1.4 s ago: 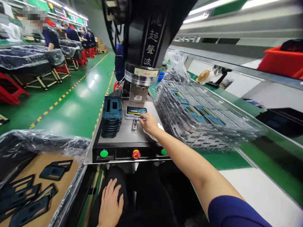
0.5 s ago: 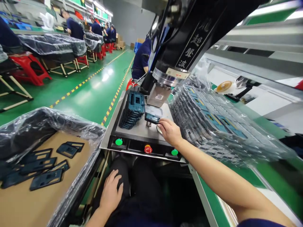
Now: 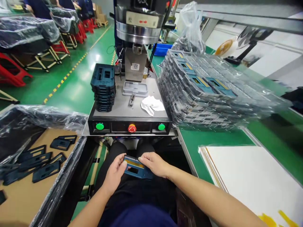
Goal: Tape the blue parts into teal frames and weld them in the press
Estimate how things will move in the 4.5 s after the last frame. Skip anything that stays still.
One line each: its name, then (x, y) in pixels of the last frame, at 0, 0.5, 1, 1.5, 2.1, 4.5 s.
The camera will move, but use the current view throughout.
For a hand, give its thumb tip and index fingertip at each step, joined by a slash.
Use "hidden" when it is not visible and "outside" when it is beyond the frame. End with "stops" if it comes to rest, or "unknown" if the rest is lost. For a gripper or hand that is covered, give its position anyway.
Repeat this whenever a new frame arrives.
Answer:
teal frame with yellow strip: (136, 168) (139, 166) (135, 164) (135, 165) (136, 166) (201, 69)
left hand: (124, 160)/(126, 156) (133, 157)/(133, 164) (138, 162)/(123, 148) (128, 156)/(125, 153) (127, 153)/(125, 152) unknown
right hand: (139, 157)/(143, 166) (142, 160)/(141, 157) (142, 156)/(137, 158) (143, 155)/(138, 157) (143, 155)/(138, 156) (198, 72)/(205, 72)

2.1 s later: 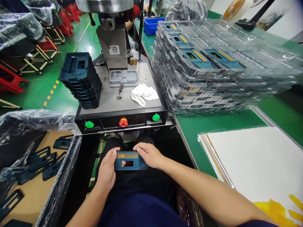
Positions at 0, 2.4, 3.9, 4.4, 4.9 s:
teal frame with yellow strip: (130, 161) (199, 40) stops
right hand: (137, 149)/(133, 151) (194, 44)/(203, 43) outside outside/(300, 176) (173, 130)/(174, 128)

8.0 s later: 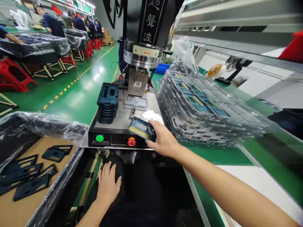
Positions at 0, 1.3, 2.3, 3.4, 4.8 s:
teal plastic frame: (142, 129) (134, 99) (146, 98) (146, 98) hidden
yellow strip: (139, 132) (133, 101) (137, 101) hidden hidden
left hand: (119, 175)/(116, 165) (116, 168)/(113, 160) (112, 155)/(109, 152) (122, 167)/(123, 163) (121, 163)/(120, 160)
right hand: (148, 140)/(147, 121) (137, 103)/(137, 99) (159, 143)/(160, 150) (160, 139)/(164, 149) (137, 104)/(140, 103)

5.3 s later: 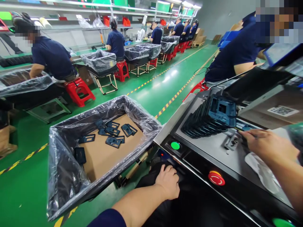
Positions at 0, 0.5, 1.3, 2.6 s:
teal plastic frame: hidden hidden (250, 133) outside
left hand: (180, 186)/(178, 180) (179, 186)/(178, 180) (180, 187)/(180, 182) (207, 216)/(192, 197)
right hand: (241, 131)/(246, 134) (239, 132)/(240, 134) (254, 145)/(251, 146) outside/(210, 225)

